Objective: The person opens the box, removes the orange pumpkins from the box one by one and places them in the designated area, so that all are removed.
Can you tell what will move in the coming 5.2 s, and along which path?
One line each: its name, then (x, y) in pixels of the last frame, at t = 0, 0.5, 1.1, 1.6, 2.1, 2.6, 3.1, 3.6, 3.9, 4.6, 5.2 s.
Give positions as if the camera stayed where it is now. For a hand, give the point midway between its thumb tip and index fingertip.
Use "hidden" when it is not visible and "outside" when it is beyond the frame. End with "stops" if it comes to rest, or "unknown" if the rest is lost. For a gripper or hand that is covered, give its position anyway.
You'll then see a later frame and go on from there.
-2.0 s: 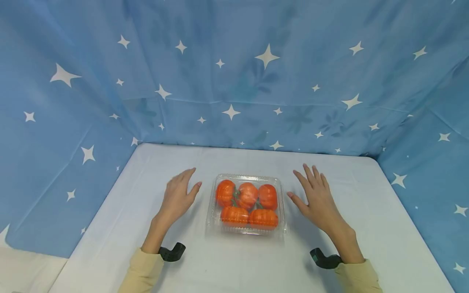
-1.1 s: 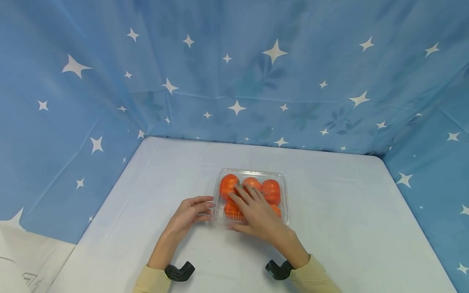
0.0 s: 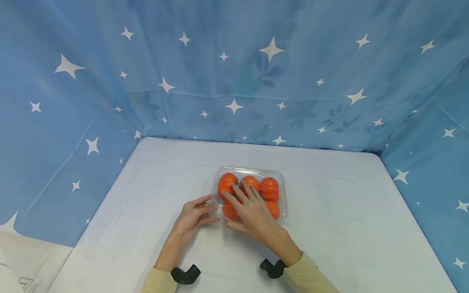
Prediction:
right hand: (227, 206) (236, 207) (250, 211) (258, 214) (269, 211) (276, 210) (283, 208) (281, 199) (289, 183) (286, 150) (280, 154)

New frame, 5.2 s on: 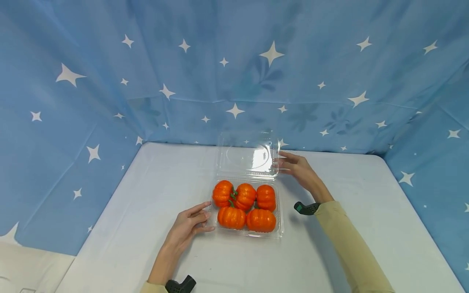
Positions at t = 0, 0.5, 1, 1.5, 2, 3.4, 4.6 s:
left hand: (212, 210) (214, 210) (212, 206) (214, 206) (214, 206) (216, 194) (217, 194)
right hand: (282, 158) (280, 164) (280, 166) (286, 171) (279, 182) (266, 199) (272, 196)

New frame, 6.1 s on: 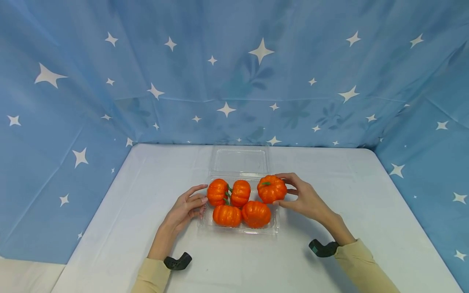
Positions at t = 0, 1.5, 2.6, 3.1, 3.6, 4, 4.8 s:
small orange pumpkin: (272, 189) (294, 174) (295, 170) stops
right hand: (279, 190) (301, 174) (304, 170) (306, 169) (297, 175) (283, 185) (263, 199)

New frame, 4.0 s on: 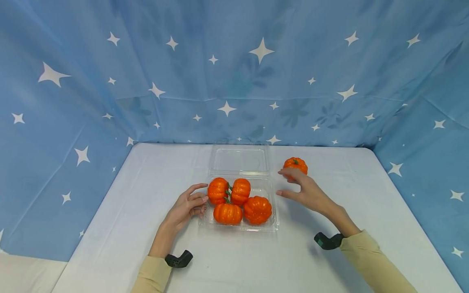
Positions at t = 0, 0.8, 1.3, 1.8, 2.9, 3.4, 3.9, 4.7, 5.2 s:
small orange pumpkin: (257, 210) (257, 210) (257, 211) (257, 212) (269, 192) (269, 190) (268, 189) (270, 186) (272, 187)
right hand: (282, 183) (263, 197) (258, 203) (257, 206) (274, 192) (275, 192) (274, 192) (277, 184) (280, 186)

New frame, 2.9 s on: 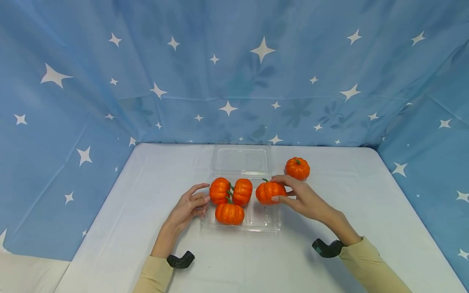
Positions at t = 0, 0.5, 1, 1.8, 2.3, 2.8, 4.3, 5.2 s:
small orange pumpkin: (270, 193) (271, 191) (270, 189) (272, 187) (274, 187) (281, 185) (324, 180) (322, 176)
right hand: (276, 192) (277, 192) (276, 193) (279, 184) (282, 186) (290, 184) (335, 181) (332, 177)

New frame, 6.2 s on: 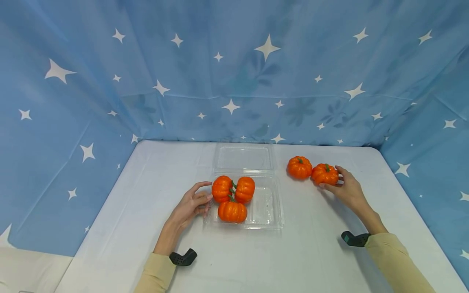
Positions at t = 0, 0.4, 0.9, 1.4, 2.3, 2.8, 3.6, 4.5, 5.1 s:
small orange pumpkin: (245, 190) (245, 190) (245, 190) (245, 190) (245, 190) (244, 190) (251, 194) (254, 194) (257, 190)
right hand: (333, 175) (336, 171) (323, 166) (302, 166) (257, 178) (245, 181) (255, 191) (260, 191) (265, 190)

